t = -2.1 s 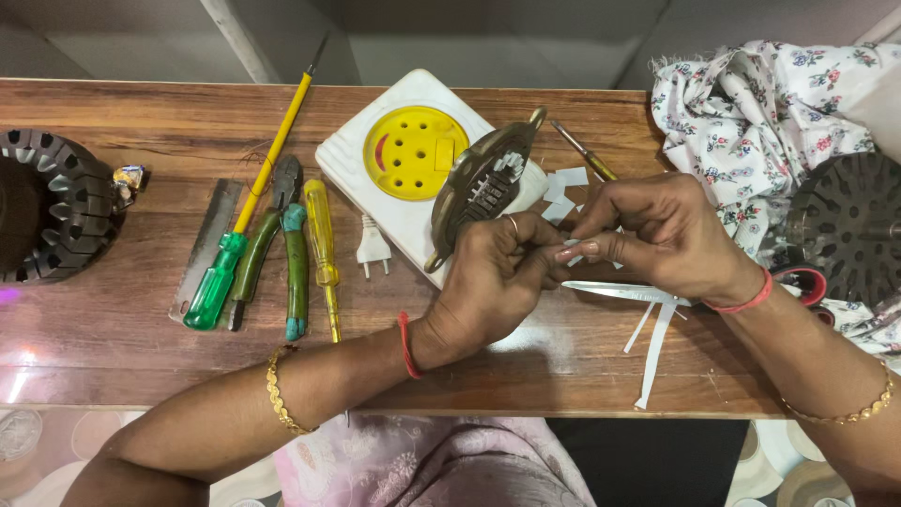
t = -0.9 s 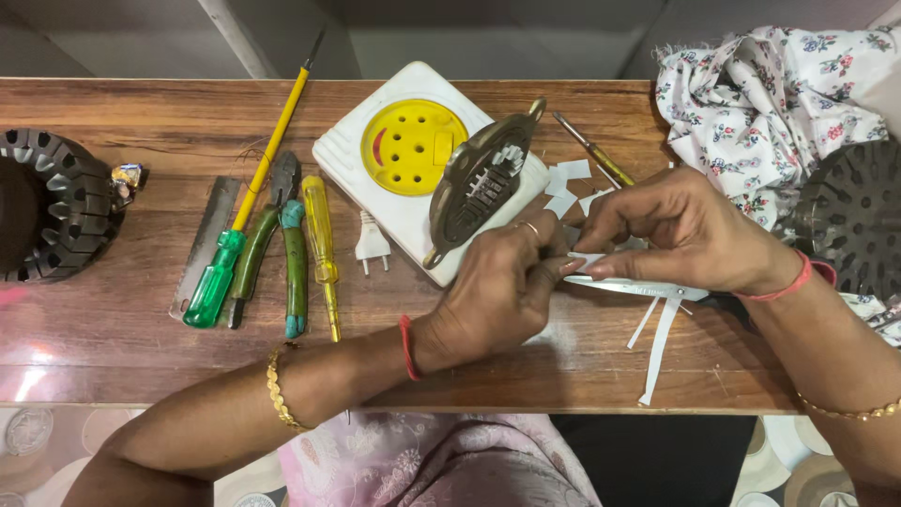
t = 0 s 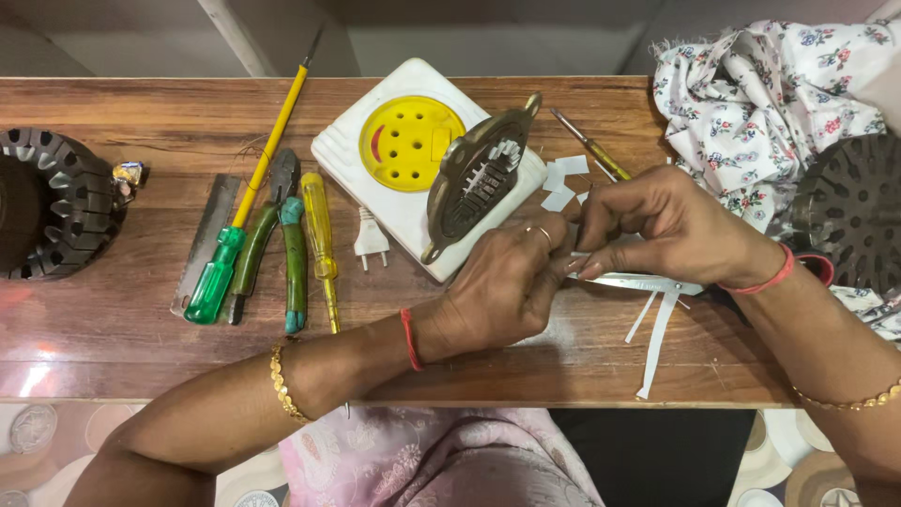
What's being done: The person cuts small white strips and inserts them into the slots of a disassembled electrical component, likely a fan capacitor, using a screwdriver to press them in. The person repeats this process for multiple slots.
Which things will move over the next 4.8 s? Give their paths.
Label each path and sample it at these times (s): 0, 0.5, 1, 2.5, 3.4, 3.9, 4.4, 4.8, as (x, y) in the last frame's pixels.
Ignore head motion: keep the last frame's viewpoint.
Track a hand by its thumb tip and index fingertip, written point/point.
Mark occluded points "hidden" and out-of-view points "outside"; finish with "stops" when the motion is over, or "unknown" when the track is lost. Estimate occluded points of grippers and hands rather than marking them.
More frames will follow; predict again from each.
scissors with red and black handles: (686, 287) (686, 287) (686, 287) (678, 283) (707, 273) stops
small folded white paper piece: (577, 258) (578, 232) (573, 234) hidden (548, 266) stops
left hand: (560, 263)/(552, 256) (562, 252)/(560, 243) (540, 243)/(556, 231) (548, 262)/(547, 255) (548, 350)/(542, 308) (544, 358)/(532, 323) (564, 354)/(536, 313) (551, 357)/(535, 331)
right hand: (589, 272)/(588, 262) (588, 242)/(593, 228) (598, 237)/(587, 227) (612, 291)/(594, 245) (625, 273)/(620, 264) (625, 288)/(594, 264) (622, 281)/(601, 266) (620, 291)/(591, 260)

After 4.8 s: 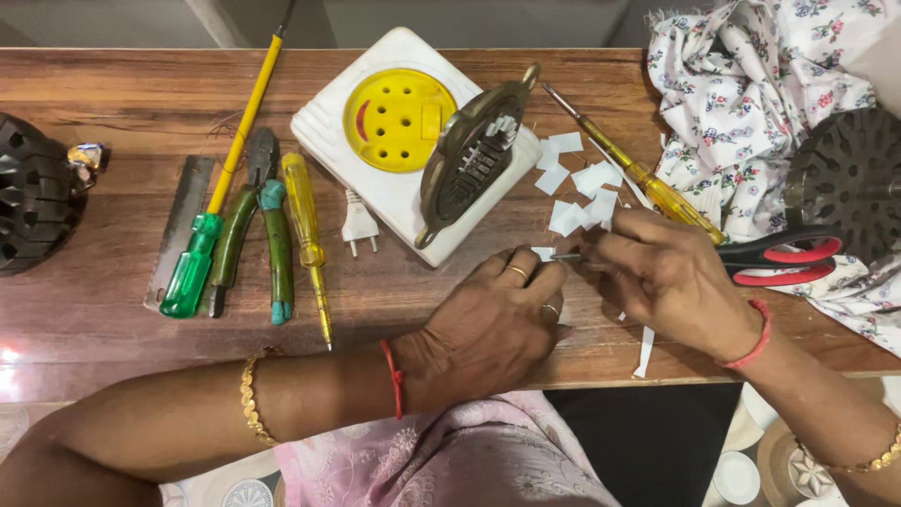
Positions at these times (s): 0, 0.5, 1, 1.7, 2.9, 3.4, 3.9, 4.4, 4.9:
scissors with red and black handles: (701, 258) (699, 264) (704, 259) (701, 256) (705, 273) (702, 277) (711, 274) (717, 270) (689, 272)
small folded white paper piece: (543, 253) (544, 255) (545, 250) (542, 250) (545, 249) (556, 262) (561, 264) (564, 263) (552, 261)
left hand: (546, 344)/(529, 318) (546, 348)/(526, 320) (556, 355)/(540, 296) (556, 378)/(508, 327) (557, 345)/(555, 265) (558, 346)/(559, 199) (554, 353)/(548, 215) (557, 352)/(557, 214) (541, 323)/(562, 216)
right hand: (614, 275)/(586, 244) (606, 277)/(598, 262) (608, 270)/(594, 253) (614, 275)/(594, 252) (623, 279)/(605, 263) (600, 278)/(590, 255) (619, 286)/(599, 267) (613, 288)/(603, 273) (606, 254)/(598, 234)

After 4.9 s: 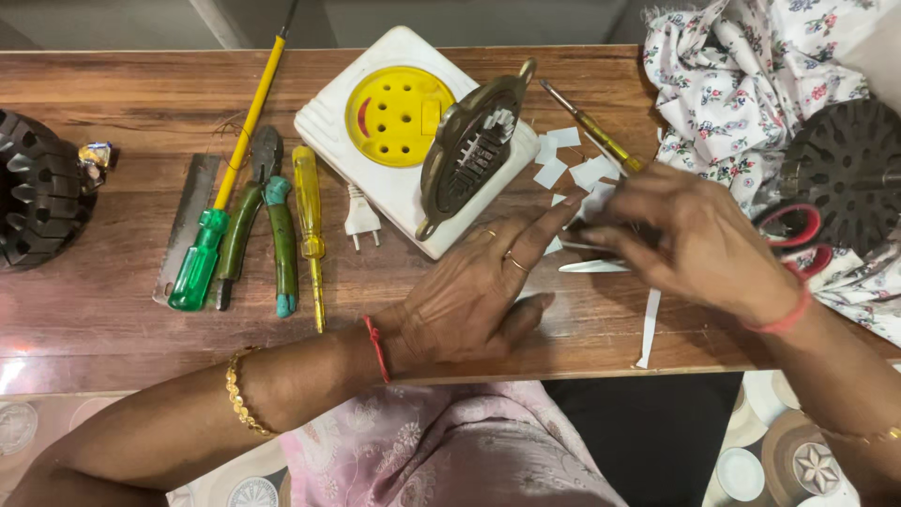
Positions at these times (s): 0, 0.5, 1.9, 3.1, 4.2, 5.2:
small folded white paper piece: (553, 245) (543, 249) (578, 223) (577, 221) (571, 233) (578, 221)
left hand: (542, 307)/(563, 200) (541, 283)/(552, 193) (559, 229)/(571, 236) (560, 230)/(569, 230) (572, 242)/(556, 243) (548, 247)/(577, 232)
right hand: (608, 241)/(600, 221) (569, 246)/(551, 214) (589, 228)/(586, 220) (580, 233)/(587, 226) (583, 252)/(581, 242) (581, 261)/(594, 248)

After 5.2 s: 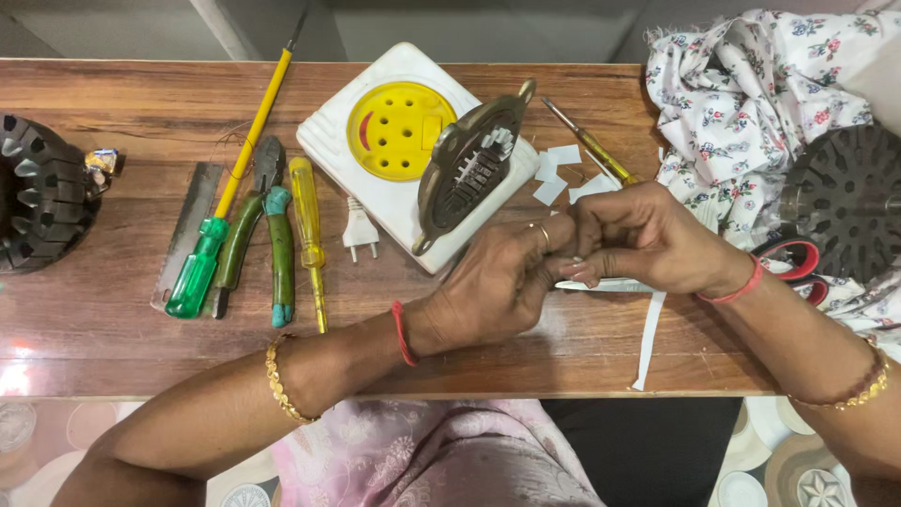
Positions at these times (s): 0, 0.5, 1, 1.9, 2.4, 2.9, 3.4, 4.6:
scissors with red and black handles: (679, 284) (679, 284) (679, 284) (679, 284) (679, 284) (679, 284) (679, 284) (689, 267)
small folded white paper piece: (575, 240) (579, 234) (581, 235) (565, 243) (552, 248) (548, 266) (542, 275) (536, 264)
left hand: (546, 266)/(574, 252) (575, 257)/(568, 247) (562, 241)/(565, 237) (560, 237)/(561, 232) (534, 240)/(533, 238) (557, 241)/(552, 258) (531, 258)/(548, 243) (532, 330)/(548, 274)
right hand: (578, 280)/(591, 267) (583, 246)/(590, 238) (585, 261)/(600, 252) (576, 252)/(591, 256) (566, 253)/(589, 258) (566, 266)/(586, 272) (595, 303)/(588, 258) (617, 291)/(586, 259)

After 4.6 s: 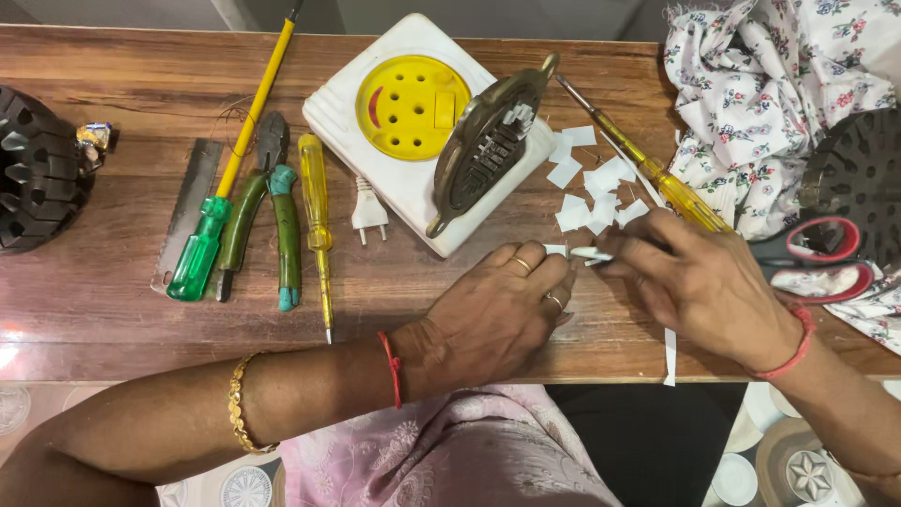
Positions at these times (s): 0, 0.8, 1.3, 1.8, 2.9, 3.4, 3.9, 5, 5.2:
left hand: (550, 319)/(568, 261) (556, 322)/(556, 292) (554, 329)/(549, 315) (568, 327)/(549, 305) (562, 334)/(547, 288) (566, 339)/(552, 283) (569, 336)/(564, 256) (571, 350)/(549, 290) (568, 351)/(538, 311)
right hand: (638, 280)/(608, 246) (621, 278)/(597, 253) (628, 277)/(607, 262) (620, 271)/(610, 266) (621, 246)/(604, 229) (621, 270)/(600, 245) (615, 252)/(605, 235) (617, 264)/(603, 244) (619, 267)/(605, 247)

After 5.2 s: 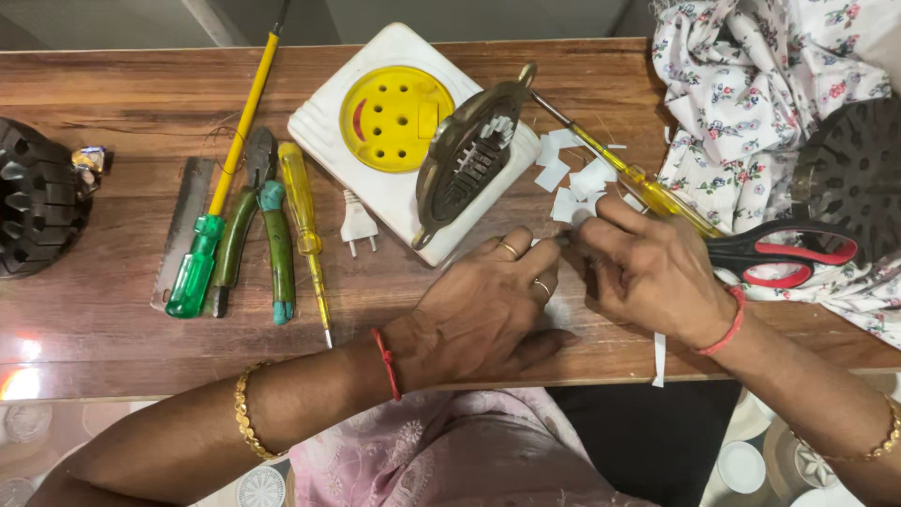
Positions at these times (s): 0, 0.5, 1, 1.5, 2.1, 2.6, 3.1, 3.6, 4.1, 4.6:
scissors with red and black handles: (707, 251) (707, 250) (705, 250) (702, 253) (699, 255) (669, 268) (665, 280) stops
small folded white paper piece: (536, 242) (539, 246) (541, 250) (542, 252) (541, 251) (539, 234) (539, 232) (546, 224) (551, 223) (550, 216)
left hand: (554, 349)/(524, 311) (545, 323)/(545, 262) (517, 281)/(558, 184) (519, 300)/(527, 177) (527, 302)/(543, 178) (507, 273)/(543, 182) (524, 277)/(539, 183) (533, 235)/(526, 186) (531, 244)/(543, 191) (542, 235)/(541, 225)
right hand: (602, 264)/(587, 245) (596, 246)/(590, 231) (594, 262)/(586, 251) (592, 269)/(585, 261) (600, 275)/(578, 257) (566, 255)/(576, 236) (561, 237)/(543, 204) (575, 231)/(580, 219) (571, 234)/(564, 199) (571, 220)/(569, 200)

